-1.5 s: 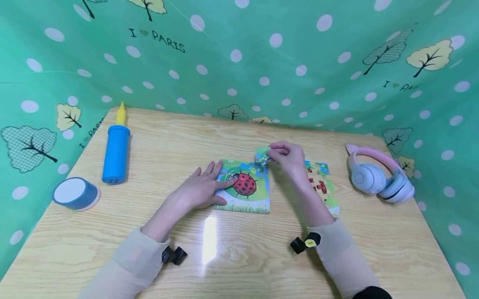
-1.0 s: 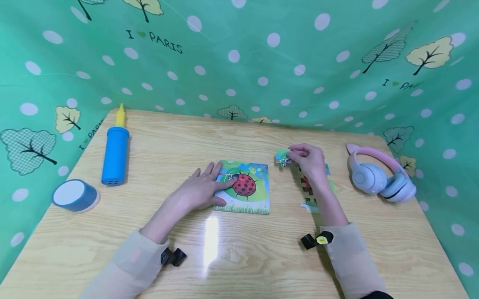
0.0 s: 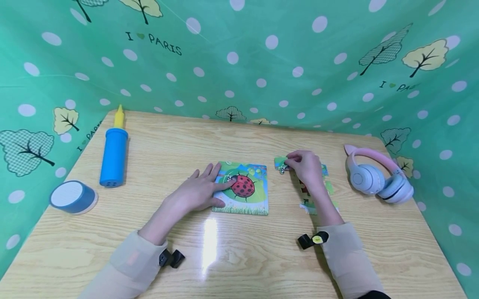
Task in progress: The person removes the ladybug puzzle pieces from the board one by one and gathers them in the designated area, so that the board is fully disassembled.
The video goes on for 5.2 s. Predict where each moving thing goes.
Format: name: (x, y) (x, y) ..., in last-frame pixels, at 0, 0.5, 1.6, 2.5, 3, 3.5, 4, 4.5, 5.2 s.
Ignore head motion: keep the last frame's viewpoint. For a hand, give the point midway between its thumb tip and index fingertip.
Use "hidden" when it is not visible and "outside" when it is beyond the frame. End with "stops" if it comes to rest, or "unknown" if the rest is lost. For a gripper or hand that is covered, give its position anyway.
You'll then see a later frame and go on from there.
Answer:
green ladybug-head puzzle piece: (223, 182) (223, 182) (223, 182) (223, 182) (224, 184) (224, 184) (224, 183) (226, 179) (269, 177)
right hand: (284, 159) (285, 158) (230, 170) (226, 181) (225, 184) (226, 183) (224, 184) (227, 176) (269, 174)

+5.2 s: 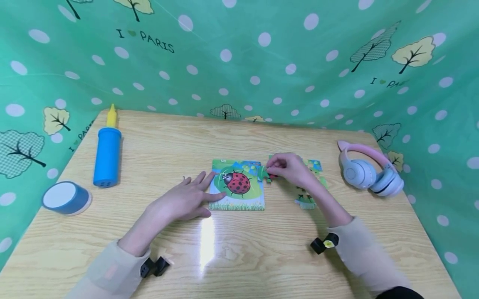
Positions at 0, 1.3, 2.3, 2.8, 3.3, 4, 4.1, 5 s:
green ladybug-head puzzle piece: (264, 174) (278, 180) stops
pale grass corner puzzle piece: (219, 203) (219, 203) (219, 203) (219, 203) (219, 203) (221, 198) (222, 197) (274, 190)
right hand: (264, 171) (276, 178) (229, 181) (219, 194) (217, 195) (216, 192) (215, 191) (271, 185)

